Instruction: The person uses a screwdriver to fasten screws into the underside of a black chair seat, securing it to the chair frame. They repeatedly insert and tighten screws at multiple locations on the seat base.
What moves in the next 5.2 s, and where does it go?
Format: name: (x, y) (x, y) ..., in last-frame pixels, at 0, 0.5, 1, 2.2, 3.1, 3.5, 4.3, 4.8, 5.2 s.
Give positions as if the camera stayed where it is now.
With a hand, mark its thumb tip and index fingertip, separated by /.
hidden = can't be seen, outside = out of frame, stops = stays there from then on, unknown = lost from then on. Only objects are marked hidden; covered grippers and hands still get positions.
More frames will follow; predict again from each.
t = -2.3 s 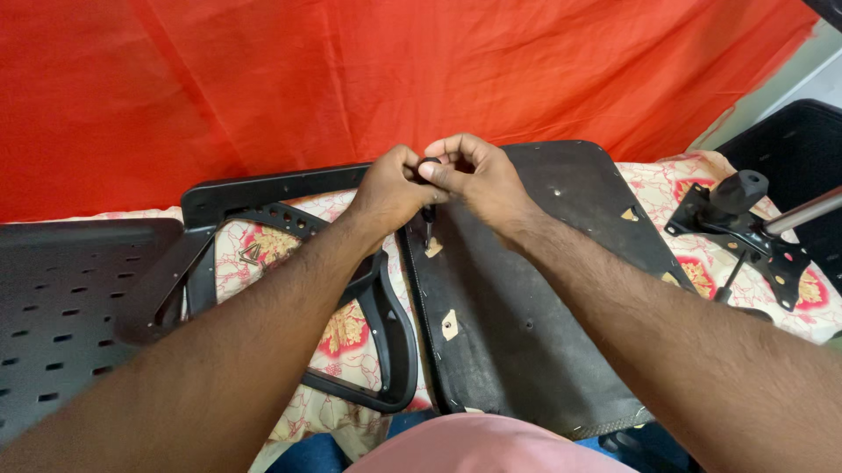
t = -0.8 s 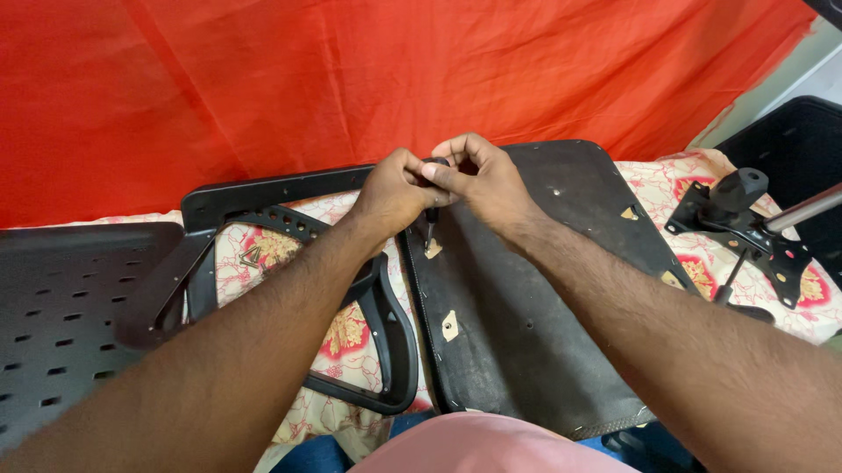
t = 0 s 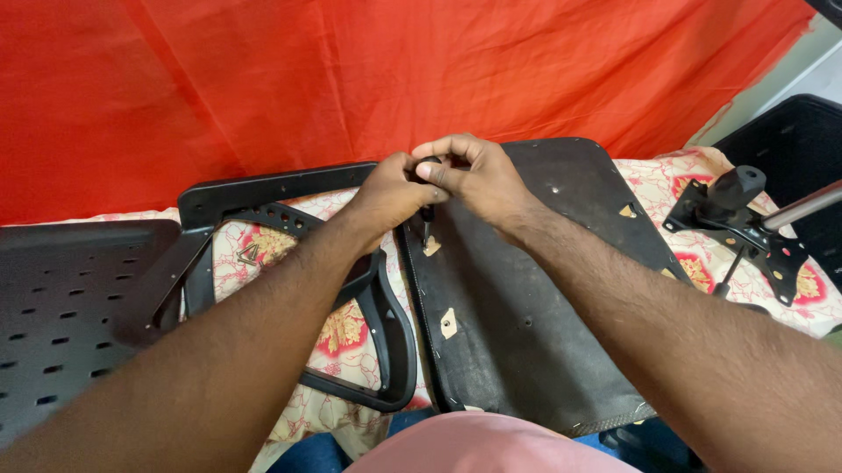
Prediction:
left hand: (446, 192)/(443, 171) (445, 190)/(426, 174) (439, 186)/(433, 165) (445, 194)/(443, 174) (437, 187)/(432, 159) (445, 192)/(439, 173) (443, 195)/(446, 167) (440, 196)/(430, 169) (436, 186)/(432, 161)

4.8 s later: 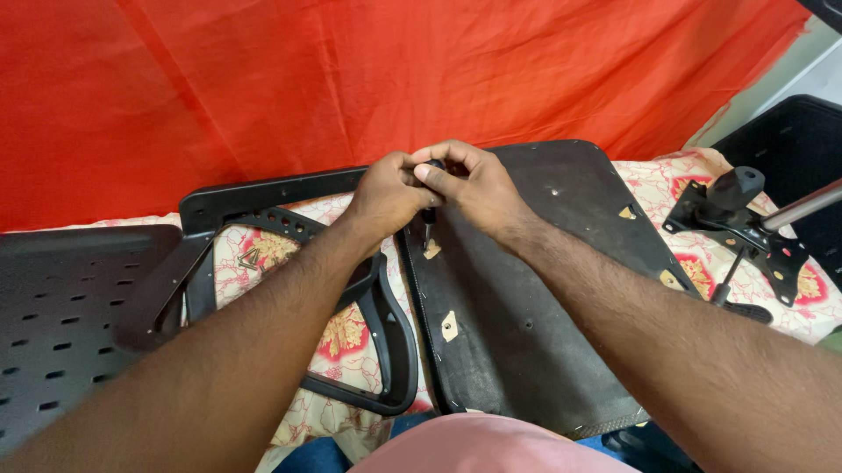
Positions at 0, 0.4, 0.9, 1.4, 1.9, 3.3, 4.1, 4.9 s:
black-handled screwdriver: (429, 208) (430, 203) (431, 208) (488, 228) (484, 244) (471, 281) (471, 281) (506, 267)
left hand: (439, 198)/(430, 172) (435, 188)/(431, 163) (440, 212)/(426, 191) (415, 246)/(422, 238) (407, 257)/(410, 250) (414, 256)/(415, 251) (427, 259)/(415, 255) (439, 253)/(443, 256)
right hand: (424, 171)/(416, 162) (436, 164)/(428, 152) (429, 181)/(416, 162) (539, 202)/(531, 202) (505, 231)/(507, 227) (482, 283)/(473, 281) (476, 285)/(467, 278) (490, 256)/(481, 255)

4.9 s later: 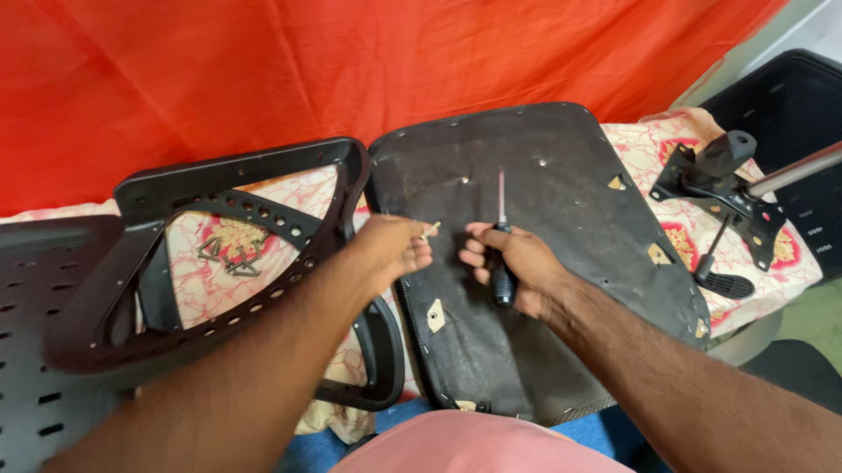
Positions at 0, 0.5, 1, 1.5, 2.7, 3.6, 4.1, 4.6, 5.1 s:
black-handled screwdriver: (503, 246) (363, 236) (281, 237) (385, 273) (512, 367) (512, 398) (502, 406) (486, 393) (498, 408)
long metal screw: (429, 230) (320, 235) (244, 238) hidden hidden hidden hidden hidden hidden
left hand: (428, 229)/(432, 232) (298, 224)/(312, 220) (237, 230)/(250, 235) (363, 239)/(371, 254) (475, 368)/(461, 360) (488, 394)/(485, 380) (505, 413)/(522, 358) (488, 398)/(472, 368) (497, 410)/(498, 364)
right hand: (485, 233)/(475, 232) (331, 215)/(321, 207) (248, 228)/(237, 222) (356, 278)/(347, 266) (512, 362)/(505, 319) (510, 373)/(523, 343) (509, 418)/(500, 378) (484, 409)/(488, 372) (514, 386)/(491, 347)

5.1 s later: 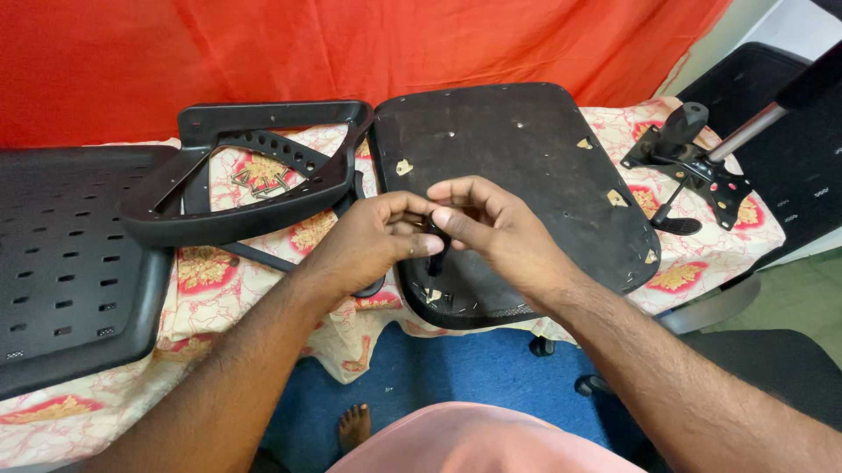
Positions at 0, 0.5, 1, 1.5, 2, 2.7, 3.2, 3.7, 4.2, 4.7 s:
right hand: (443, 215)/(433, 199) (450, 216)/(432, 214) (452, 212)/(435, 211) (450, 210)/(435, 213) (448, 210)/(437, 212) (453, 209)/(427, 207) (446, 216)/(430, 216) (450, 216)/(443, 212) (434, 217)/(432, 211) (442, 213)/(432, 211)

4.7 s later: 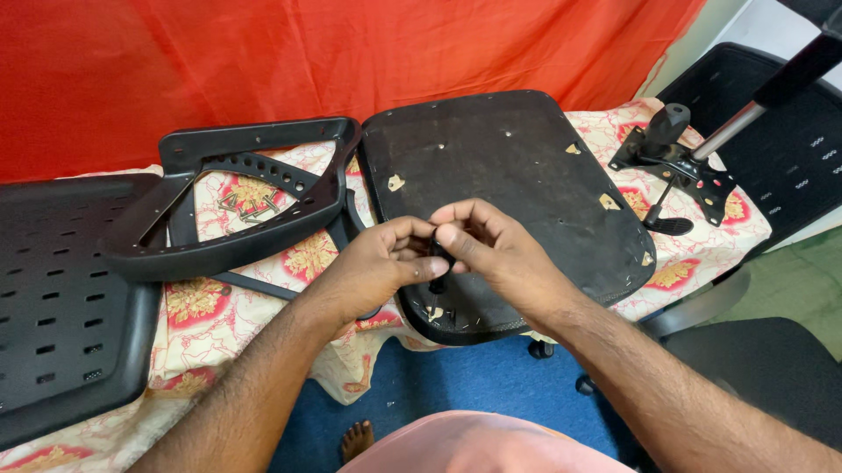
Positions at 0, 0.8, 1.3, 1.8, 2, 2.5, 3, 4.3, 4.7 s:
left hand: (446, 266)/(452, 243) (456, 264)/(450, 236) (446, 260)/(447, 236) (444, 252)/(447, 229) (452, 255)/(449, 227) (447, 252)/(447, 227) (438, 255)/(446, 224) (435, 254)/(446, 228) (446, 262)/(441, 235)
right hand: (447, 229)/(435, 225) (443, 235)/(440, 224) (439, 242)/(433, 227) (443, 221)/(432, 210) (440, 229)/(442, 222) (441, 230)/(438, 206) (441, 236)/(433, 206) (441, 236)/(426, 214) (437, 239)/(443, 219)

